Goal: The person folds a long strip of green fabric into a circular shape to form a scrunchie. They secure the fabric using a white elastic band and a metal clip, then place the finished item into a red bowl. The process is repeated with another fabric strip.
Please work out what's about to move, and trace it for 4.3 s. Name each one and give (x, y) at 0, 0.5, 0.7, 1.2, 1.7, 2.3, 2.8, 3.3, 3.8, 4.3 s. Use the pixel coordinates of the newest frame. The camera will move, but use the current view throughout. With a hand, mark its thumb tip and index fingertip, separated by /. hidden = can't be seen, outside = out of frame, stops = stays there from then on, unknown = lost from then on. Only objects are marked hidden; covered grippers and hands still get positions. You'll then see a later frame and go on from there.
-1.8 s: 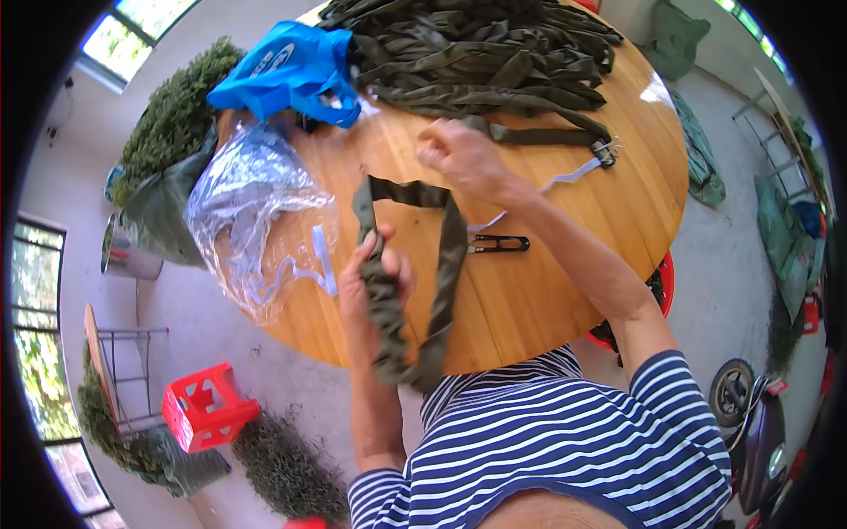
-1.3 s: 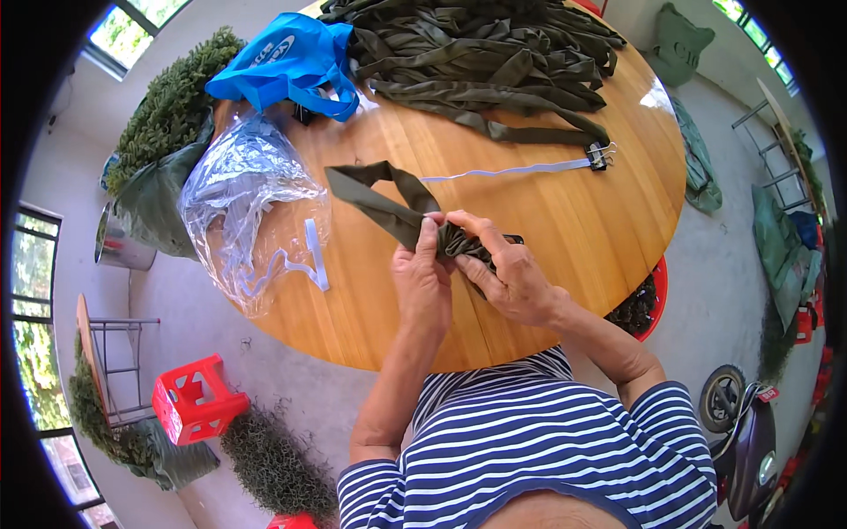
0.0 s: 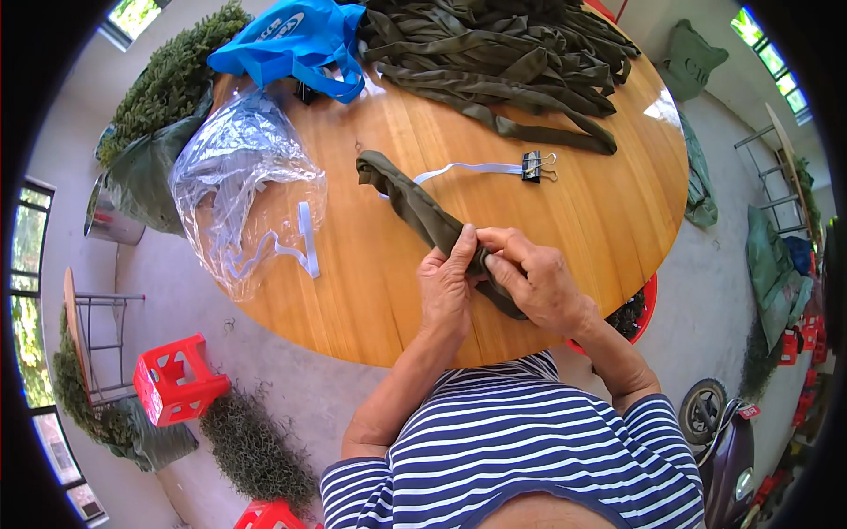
olive green fabric tube (scrunchie): (439, 230) (474, 236) (471, 270) (475, 248) (492, 270) (487, 278) (488, 280) (489, 277) (494, 277) (484, 274)
white elastic band: (457, 167) (461, 174) (471, 179) (464, 184) (453, 198) (458, 205) (453, 208) (451, 211) (436, 215) (439, 216)
left hand: (465, 227)/(477, 238) (441, 228)/(466, 234) (385, 201)/(397, 194) (496, 237)/(491, 226) (450, 234)/(457, 222) (392, 235)/(439, 232) (393, 231)/(438, 236) (412, 237)/(441, 236) (436, 248)/(450, 253) (425, 244)/(448, 252)
right hand: (489, 267)/(484, 220) (519, 251)/(500, 233) (544, 283)/(521, 271) (509, 269)/(500, 234) (535, 266)/(512, 262) (553, 276)/(524, 272) (559, 275)/(529, 274) (557, 272)/(530, 272) (547, 258)/(526, 237) (497, 263)/(477, 252)

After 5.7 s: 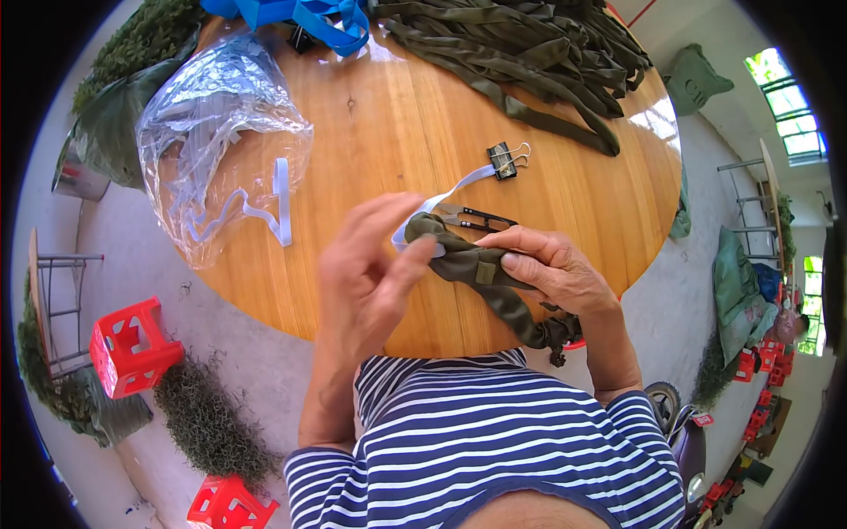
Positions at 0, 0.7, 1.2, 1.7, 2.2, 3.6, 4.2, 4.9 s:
olive green fabric tube (scrunchie): (484, 271) (483, 284) (491, 293) (479, 285) (473, 270) (458, 266) (450, 267) (479, 225)
white elastic band: (447, 193) (458, 206) (457, 209) (456, 209) (446, 218) (437, 192) (475, 184) (494, 157)
thin metal threading rod: hidden hidden hidden hidden hidden hidden (334, 176) (501, 100)
left hand: (422, 240)/(416, 226) (430, 249)/(432, 253) (458, 274)/(456, 274) (447, 256)/(443, 265) (462, 278)/(450, 265) (376, 213)/(391, 226) (394, 213)/(410, 213) (489, 239)/(487, 230)
right hand: (506, 258)/(480, 249) (509, 276)/(479, 260) (492, 279)/(483, 272) (494, 281)/(488, 267) (485, 275)/(479, 255) (508, 305)/(507, 295) (471, 305)/(475, 289) (492, 97)/(476, 130)

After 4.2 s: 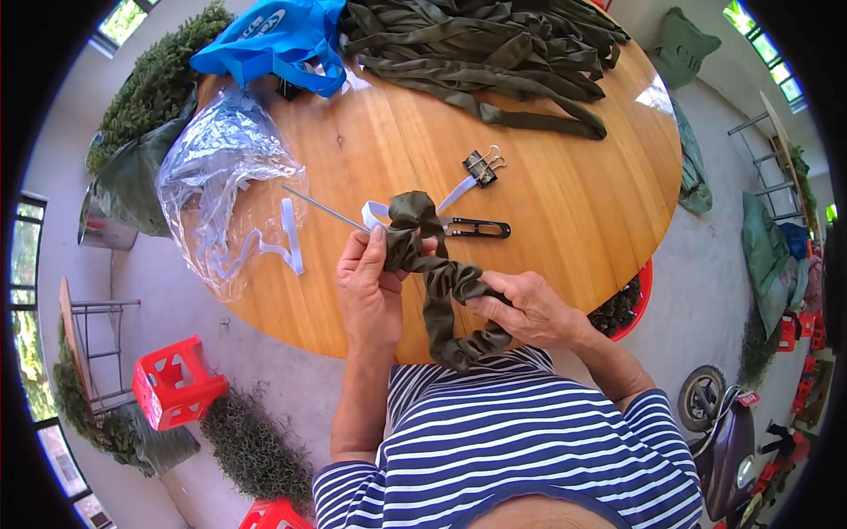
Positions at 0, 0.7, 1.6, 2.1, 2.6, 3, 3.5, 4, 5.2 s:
olive green fabric tube (scrunchie): (443, 275) (468, 231) (485, 228) (394, 321) (347, 277) (362, 276) (375, 279) (389, 275) (389, 215)
white elastic band: (454, 194) (462, 166) (459, 158) (534, 186) (411, 221) (429, 229) (441, 238) (473, 202) (493, 212)
thin metal threading rod: (326, 209) (461, 111) (515, 85) (672, 85) (655, 108) (496, 177) (474, 232) (530, 184) (541, 150)
left hand: (383, 234)/(398, 231) (466, 242)/(469, 235) (478, 235)/(477, 252) (388, 340)/(384, 347) (332, 259)/(340, 275) (352, 264)/(360, 279) (368, 274)/(374, 283) (380, 290)/(381, 291) (386, 215)/(371, 171)
right hand: (469, 308)/(475, 293) (451, 111)/(445, 144) (526, 55)/(509, 85) (687, 75)/(683, 80) (663, 94)/(653, 100) (475, 205)/(466, 217) (465, 259)/(472, 255) (515, 167)/(522, 201) (516, 130)/(497, 149)

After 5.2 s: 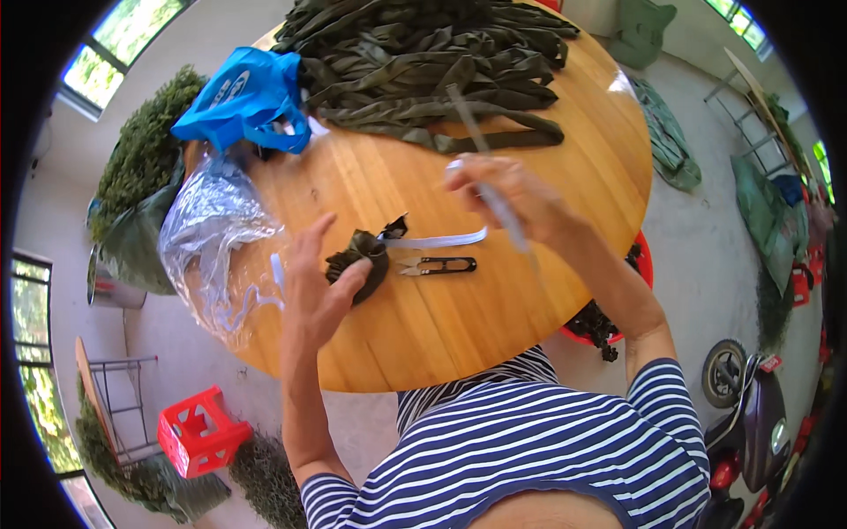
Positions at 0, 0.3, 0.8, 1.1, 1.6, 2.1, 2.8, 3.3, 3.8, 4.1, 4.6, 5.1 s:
olive green fabric tube (scrunchie): (360, 261) (336, 263) stops
white elastic band: (457, 241) (436, 225) (428, 261) (438, 249) (436, 244) (426, 244) (430, 230) (446, 270) (456, 275) stops
thin metal threading rod: (492, 172) (449, 215) (375, 239) (312, 286) (390, 320) (415, 322) (399, 332) (331, 286) (377, 333) (404, 358) (424, 347) (435, 327)
left hand: (360, 259)/(341, 221) (417, 260)/(427, 239) (298, 213)/(322, 206) (210, 278)/(222, 262) (362, 270)/(385, 272) (418, 277)/(435, 283) (363, 242)/(386, 236) (253, 268)/(259, 252) (415, 330)/(413, 312) (412, 317)/(422, 301) (425, 320)/(432, 308) (439, 329)/(432, 317)
right hand: (464, 158)/(451, 180) (412, 182)/(398, 212) (410, 279)/(429, 302) (451, 247)/(439, 256) (434, 234)/(414, 214) (427, 236)/(415, 227) (450, 271)/(456, 259) (413, 306)/(416, 316) (431, 319)/(446, 325) (448, 299)/(448, 303) (456, 311)/(452, 309) (460, 317)/(459, 316)

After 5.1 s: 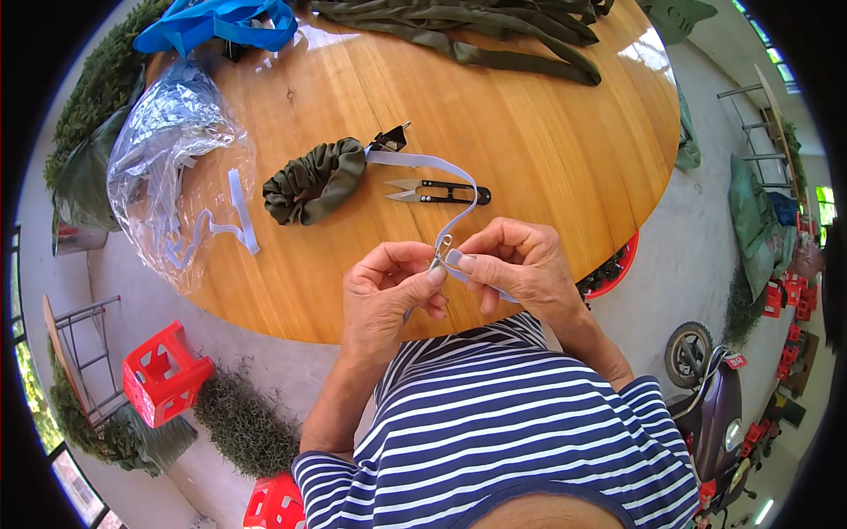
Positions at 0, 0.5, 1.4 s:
left hand: (437, 272)/(428, 255) (450, 272)/(442, 263) (452, 274)/(442, 266)

